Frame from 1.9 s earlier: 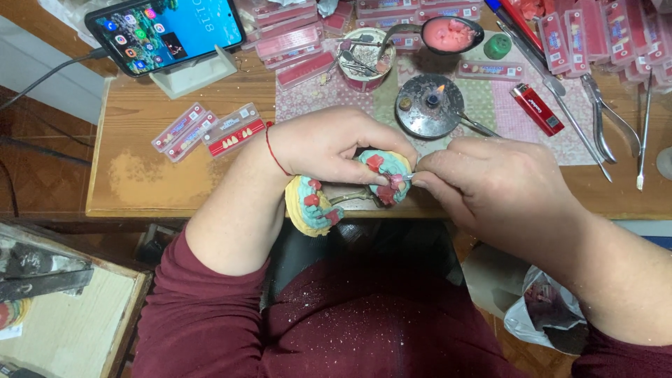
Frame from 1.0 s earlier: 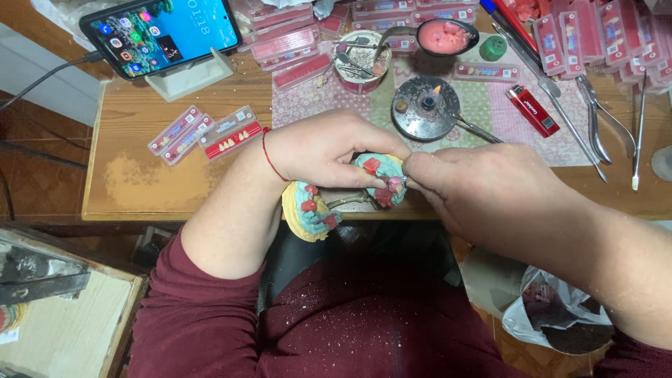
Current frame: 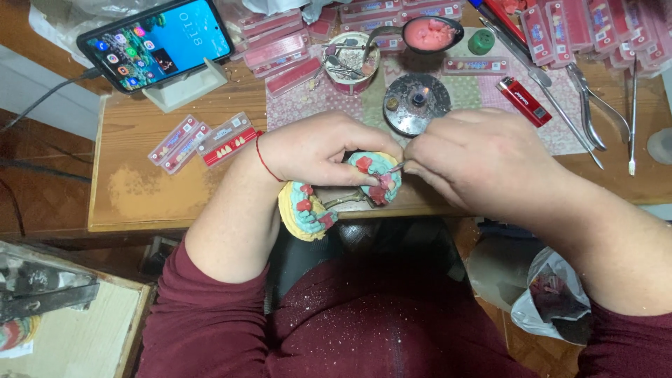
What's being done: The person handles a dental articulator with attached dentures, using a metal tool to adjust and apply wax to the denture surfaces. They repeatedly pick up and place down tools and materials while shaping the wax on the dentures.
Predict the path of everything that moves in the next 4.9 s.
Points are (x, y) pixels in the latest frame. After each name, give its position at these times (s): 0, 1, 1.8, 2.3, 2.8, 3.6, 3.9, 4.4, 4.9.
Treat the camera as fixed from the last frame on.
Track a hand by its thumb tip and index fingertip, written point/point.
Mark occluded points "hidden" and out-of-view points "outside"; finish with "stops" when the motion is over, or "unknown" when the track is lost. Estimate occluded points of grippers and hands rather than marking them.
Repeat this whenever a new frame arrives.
dental articulator with denture casts: (338, 198) hidden (357, 190) (354, 199) (354, 206) (352, 207) (350, 207) (353, 203) (355, 192)
flat metal scalpel: (399, 168) hidden (549, 130) (567, 157) stops
plastic alcohol torch bottle: (662, 146) (662, 146) (662, 146) outside (484, 143) (451, 198) (441, 205) (458, 203) outside
right hand: (411, 170)/(421, 161) outside (599, 140)/(603, 129) outside (466, 145)/(475, 126) (448, 224)/(451, 168) (438, 232)/(440, 181) (452, 230)/(460, 178) outside

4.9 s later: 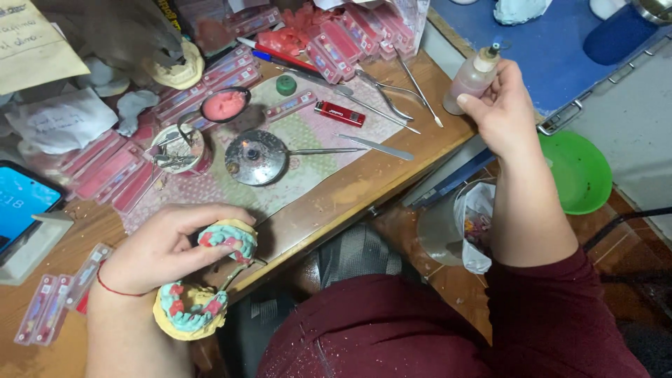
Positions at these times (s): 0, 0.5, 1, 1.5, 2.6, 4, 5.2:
dental articulator with denture casts: (210, 279) (214, 279) (216, 293) (213, 294) stops
flat metal scalpel: (378, 147) (378, 147) (377, 155) (296, 216) (260, 246) (250, 246) (238, 248)
plastic alcohol torch bottle: (471, 82) (468, 95) stops
left hand: (229, 248)/(247, 223) (236, 247)/(253, 224) (239, 263)/(254, 235) (237, 267)/(253, 236) stops
right hand: (460, 99)/(478, 67) (415, 140)/(420, 132) (393, 165)/(389, 149) (309, 215)/(292, 211) (264, 247)/(281, 231) (260, 245)/(281, 234) (253, 244)/(265, 228)

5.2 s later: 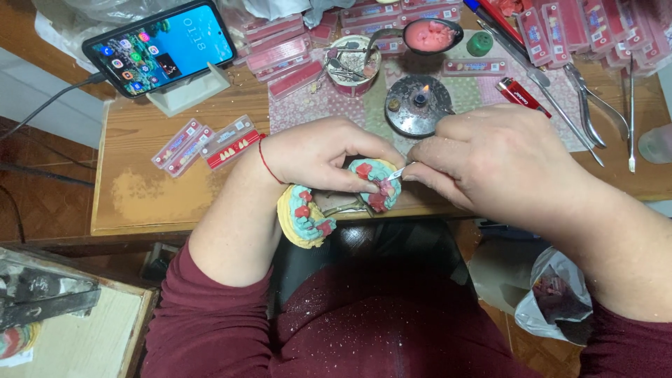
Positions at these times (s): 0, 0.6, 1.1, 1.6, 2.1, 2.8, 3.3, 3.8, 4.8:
dental articulator with denture casts: (338, 205) (338, 207) (324, 194) (263, 139) (255, 132) (319, 182) (332, 180) (214, 121) (335, 147)
flat metal scalpel: (400, 172) (412, 176) (665, 206) hidden hidden hidden (527, 129) (545, 140) (545, 140)
left hand: (375, 193)/(404, 171) (376, 194)/(404, 172) (356, 172)/(380, 158) (277, 129)/(285, 136) (274, 121)/(272, 138) (334, 162)/(358, 145) (335, 149)/(345, 121) (150, 99)/(155, 77) (298, 99)/(295, 88)
right hand: (409, 176)/(427, 166) (424, 176)/(428, 168) outside/(668, 230) outside outside outside (555, 147)/(553, 132) (333, 249)/(308, 218) (635, 238)/(652, 259)

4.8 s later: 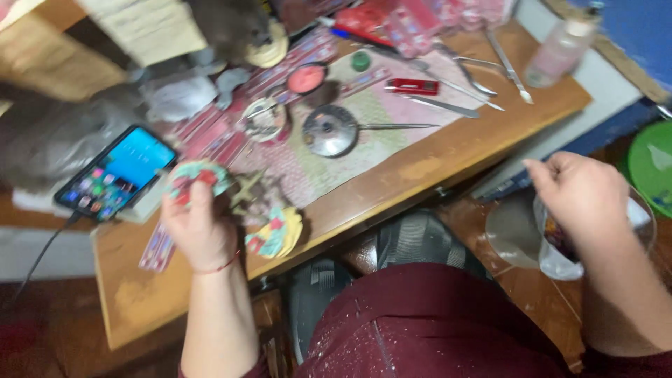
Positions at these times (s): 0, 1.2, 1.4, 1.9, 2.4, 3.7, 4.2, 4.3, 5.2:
dental articulator with denture casts: (247, 205) (249, 227) (252, 226) (253, 222) (261, 214) (275, 254) (275, 256) (274, 254) (273, 245)
plastic alcohol torch bottle: (560, 50) (560, 50) (560, 50) (560, 50) (554, 72) (324, 207) (328, 209) (333, 208) (522, 98)
left hand: (195, 183)/(192, 175) (212, 205)/(209, 177) (196, 204)/(213, 177) (202, 204)/(214, 174) (214, 195)/(215, 169) (259, 207)/(264, 185) (256, 207)/(262, 185) (256, 207)/(261, 185) (261, 192)/(271, 182)
right hand: (523, 169)/(546, 179) (287, 282)/(276, 191) (290, 280)/(279, 190) (294, 284)/(282, 188) (536, 85)/(602, 56) (317, 231)/(325, 187) (321, 231)/(327, 188) (327, 231)/(333, 189) (504, 111)/(504, 112)

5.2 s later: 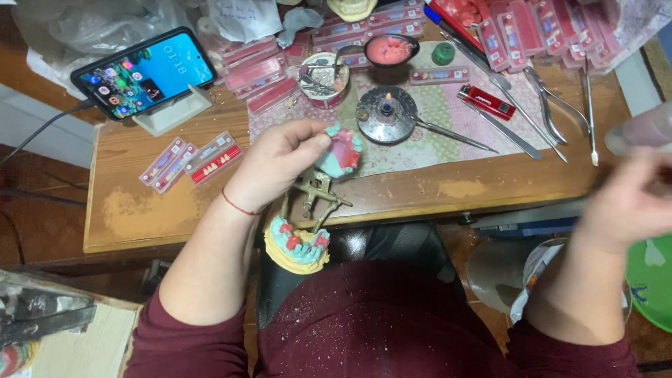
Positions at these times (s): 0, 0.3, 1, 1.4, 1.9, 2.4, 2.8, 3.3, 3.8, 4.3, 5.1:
dental articulator with denture casts: (317, 197) (315, 197) (306, 193) (299, 193) (297, 195) (295, 197) (293, 195) (294, 196) (295, 196) (295, 192) (293, 199)
thin metal wax spatula: (454, 135) (449, 135) (466, 128) (457, 120) (452, 121) (455, 121) (452, 120) (454, 122) (456, 124) (458, 122) (433, 153)
left hand: (326, 139)/(336, 132) (341, 143)/(343, 144) (342, 147)/(346, 150) (336, 147)/(342, 149) (332, 148)/(341, 149) (331, 150)/(340, 153) (330, 148)/(338, 149) (329, 149)/(337, 151) stops
right hand: (611, 145)/(611, 146) (461, 148)/(464, 147) (431, 125)/(432, 115) (460, 111)/(442, 108) (455, 118)/(442, 122) (453, 118)/(437, 121) (455, 112)/(436, 113) (455, 112)/(436, 114) (455, 113)/(432, 108) (458, 113)/(435, 108) (425, 150)/(407, 152)

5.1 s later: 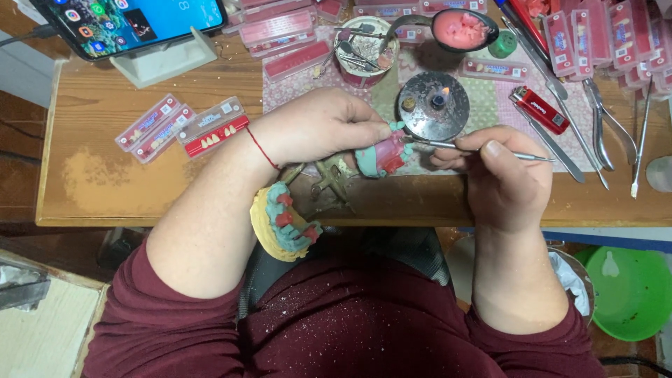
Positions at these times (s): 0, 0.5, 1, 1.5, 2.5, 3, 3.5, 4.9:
thin metal wax spatula: (479, 150) (478, 153) (477, 155) (481, 157) (470, 195) (492, 186) (509, 124) (507, 123)
right hand: (493, 150)/(468, 149) (490, 151)/(466, 152) (487, 153)/(464, 152) (490, 155)/(468, 156) (469, 187)/(458, 179) (495, 191)/(476, 164) (531, 118)/(501, 109) (526, 120)/(498, 104)

